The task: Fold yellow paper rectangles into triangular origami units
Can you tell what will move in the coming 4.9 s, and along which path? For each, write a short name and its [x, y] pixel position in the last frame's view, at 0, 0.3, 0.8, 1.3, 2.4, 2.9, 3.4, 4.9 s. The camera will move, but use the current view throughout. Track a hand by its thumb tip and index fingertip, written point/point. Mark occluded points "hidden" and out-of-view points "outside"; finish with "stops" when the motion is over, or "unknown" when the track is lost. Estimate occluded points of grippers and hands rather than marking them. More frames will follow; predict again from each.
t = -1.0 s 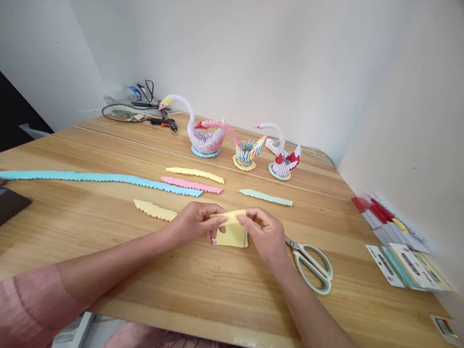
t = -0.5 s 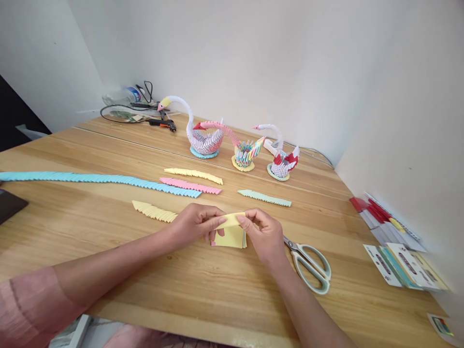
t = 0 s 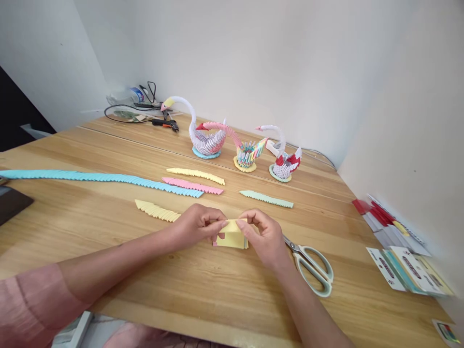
yellow origami paper piece: [233, 224] [229, 224] [230, 221] [233, 218] [227, 216] [227, 220] [231, 224] [231, 226]
left hand: [229, 223]/[225, 235] [233, 230]/[230, 226] [232, 223]/[221, 231] [226, 222]/[216, 232] [228, 213]/[220, 228] [226, 223]/[220, 235] [224, 226]/[220, 241] [232, 232]/[222, 236]
right hand: [238, 220]/[239, 225] [244, 218]/[243, 225] [246, 218]/[242, 224] [235, 222]/[237, 209] [247, 217]/[240, 207] [235, 227]/[229, 228] [236, 223]/[238, 227] [240, 223]/[230, 216]

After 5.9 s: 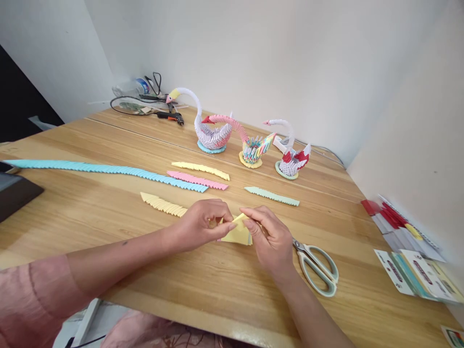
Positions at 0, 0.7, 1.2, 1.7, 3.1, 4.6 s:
yellow origami paper piece: [239, 218] [235, 225] [236, 217] [237, 225] [238, 206] [228, 200]
left hand: [237, 226]/[227, 233] [242, 235]/[227, 242] [235, 215]/[227, 225] [238, 231]/[224, 238] [233, 203]/[229, 206] [240, 205]/[237, 184]
right hand: [246, 219]/[238, 210] [241, 220]/[238, 225] [244, 218]/[238, 217] [242, 218]/[242, 226] [247, 220]/[234, 212] [250, 211]/[240, 206]

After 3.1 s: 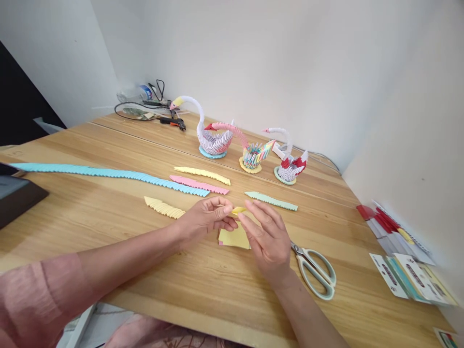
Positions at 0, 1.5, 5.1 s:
yellow origami paper piece: [238, 211] [234, 206] [230, 222]
left hand: [236, 208]/[231, 211] [242, 210]/[239, 190] unknown

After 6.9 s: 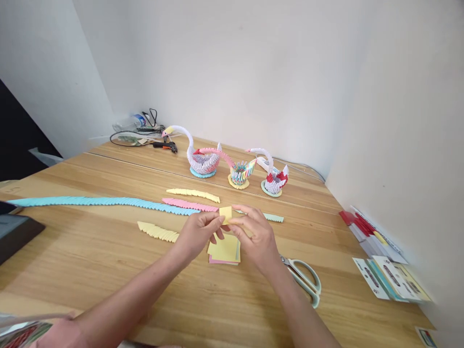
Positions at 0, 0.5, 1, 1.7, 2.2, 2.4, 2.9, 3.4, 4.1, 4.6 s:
yellow origami paper piece: [225, 215] [233, 224] [231, 227] [230, 228] [227, 219] [226, 221] [227, 223] [222, 220] [224, 218] [225, 221]
left hand: [228, 216]/[227, 228] [234, 229]/[230, 239] [228, 224]/[225, 235] [231, 223]/[231, 232] [225, 218]/[224, 216] [223, 214]/[226, 212] [226, 225]/[232, 215] [223, 219]/[220, 224] [228, 222]/[226, 229] [230, 226]/[229, 231]
right hand: [233, 223]/[226, 225] [235, 224]/[238, 209] [237, 224]/[234, 224] [238, 223]/[233, 223] [236, 227]/[229, 213] [240, 226]/[230, 226] [239, 227]/[231, 230] [235, 228]/[228, 227] [235, 223]/[234, 225] [235, 222]/[233, 222]

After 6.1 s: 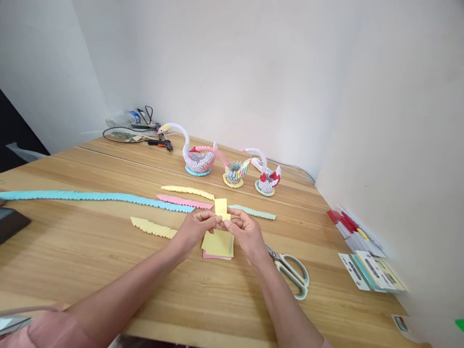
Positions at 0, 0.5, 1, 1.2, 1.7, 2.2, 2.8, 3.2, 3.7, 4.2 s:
yellow origami paper piece: [222, 211] [227, 222] [213, 217] [206, 217] [200, 224] [218, 237] [221, 226] [223, 228] [221, 213] [222, 216]
left hand: [223, 217]/[223, 226] [224, 222]/[224, 225] [209, 213]/[204, 224] [202, 211]/[195, 225] [202, 213]/[197, 225] [223, 223]/[213, 237] [220, 218]/[217, 228] [223, 221]/[220, 230] [218, 213]/[216, 221] [223, 223]/[218, 233]
right hand: [224, 222]/[225, 211] [229, 219]/[228, 218] [219, 215]/[217, 212] [211, 215]/[210, 212] [220, 228]/[205, 225] [236, 239]/[221, 236] [223, 218]/[224, 225] [226, 219]/[225, 226] [220, 222]/[224, 224] [227, 218]/[228, 220]

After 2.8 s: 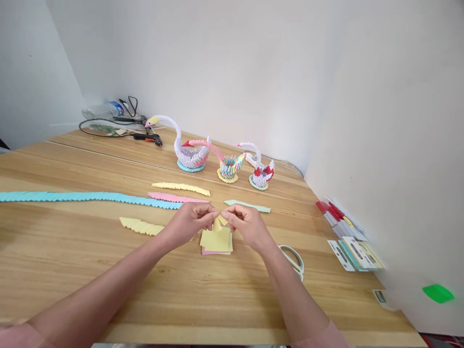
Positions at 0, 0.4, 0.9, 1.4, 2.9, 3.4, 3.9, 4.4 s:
yellow origami paper piece: [220, 221] [222, 223] [220, 208] [221, 211] [228, 218] [226, 216] [216, 220] [216, 221]
left hand: [219, 213]/[216, 224] [222, 216]/[219, 226] [217, 208]/[215, 217] [223, 218]/[217, 228] [227, 229]/[221, 236] [224, 223]/[219, 232] [221, 216]/[215, 224] [220, 216]/[211, 227]
right hand: [222, 213]/[223, 220] [225, 213]/[224, 221] [219, 218]/[222, 219] [226, 213]/[227, 215] [220, 221]/[224, 223] [235, 212]/[229, 215] [228, 219]/[220, 215] [229, 212]/[223, 209]

